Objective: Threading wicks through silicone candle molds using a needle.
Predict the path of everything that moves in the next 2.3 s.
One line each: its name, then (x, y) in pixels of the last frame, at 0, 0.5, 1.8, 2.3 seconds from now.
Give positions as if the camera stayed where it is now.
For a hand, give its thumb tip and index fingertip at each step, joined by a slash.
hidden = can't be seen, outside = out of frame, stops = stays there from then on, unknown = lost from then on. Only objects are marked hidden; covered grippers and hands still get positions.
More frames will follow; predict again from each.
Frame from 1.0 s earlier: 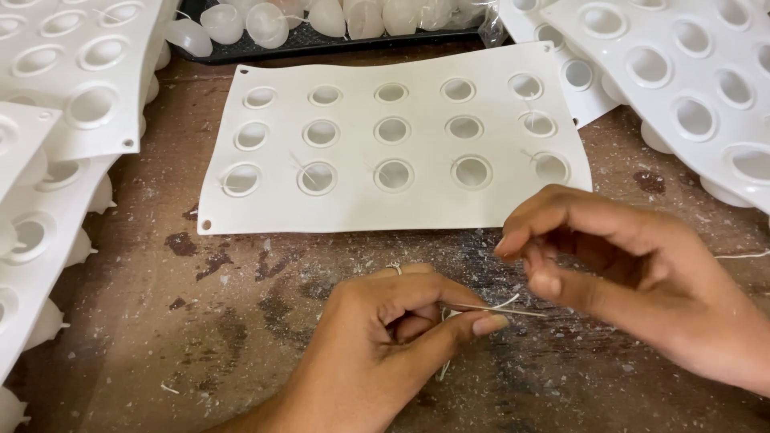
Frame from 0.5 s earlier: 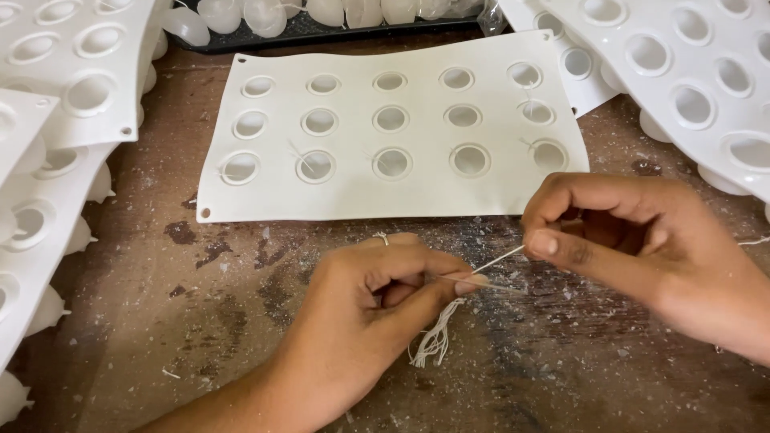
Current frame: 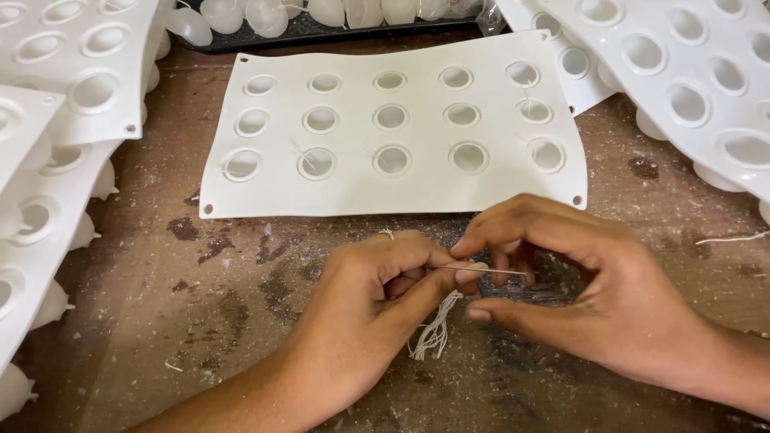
long metal needle: (479, 269) (498, 289) (500, 265) (492, 285)
single white wick: (479, 266) (497, 276) (519, 256) (507, 299)
left hand: (453, 282)/(466, 283) (448, 295)/(443, 302) (459, 284)/(473, 263) (489, 323)/(503, 309)
right hand: (488, 316)/(475, 257) (512, 297)/(498, 276) (543, 287)/(529, 275) (536, 289)/(519, 281)

